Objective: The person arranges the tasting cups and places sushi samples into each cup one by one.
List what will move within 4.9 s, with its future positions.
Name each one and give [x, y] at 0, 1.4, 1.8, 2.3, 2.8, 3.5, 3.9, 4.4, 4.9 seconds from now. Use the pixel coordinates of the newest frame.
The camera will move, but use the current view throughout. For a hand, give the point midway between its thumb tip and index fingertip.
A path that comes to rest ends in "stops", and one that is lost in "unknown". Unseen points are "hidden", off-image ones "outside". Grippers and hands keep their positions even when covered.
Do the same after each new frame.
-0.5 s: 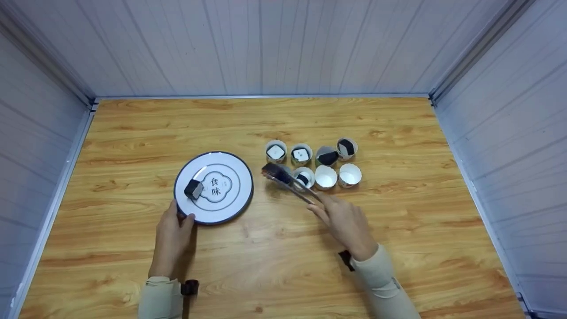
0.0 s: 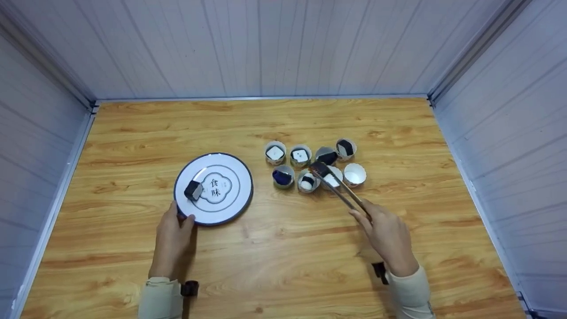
metal tongs: [342, 191] [336, 190] [277, 188] [230, 197] [219, 197] [220, 196] [239, 192] [301, 187] [365, 189]
dark seaweed-wrapped sushi piece with orange filling: [320, 169] [330, 181] stops
black and white sushi piece: [194, 190] [194, 190] [194, 190] [194, 190] [194, 190] [195, 189] [215, 183] [279, 171] [344, 167]
right hand: [351, 208] [342, 207] [291, 199] [247, 203] [236, 205] [236, 205] [257, 201] [316, 201] [371, 206]

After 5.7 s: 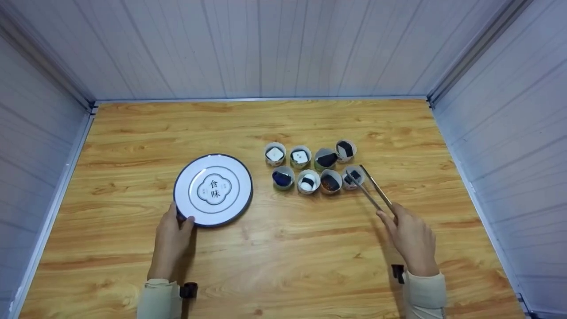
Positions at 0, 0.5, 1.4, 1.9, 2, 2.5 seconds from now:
metal tongs: [373, 191] [369, 191] [313, 184] [259, 189] [251, 193] [241, 203]
right hand: [380, 209] [377, 211] [321, 198] [276, 200] [269, 203] [261, 211]

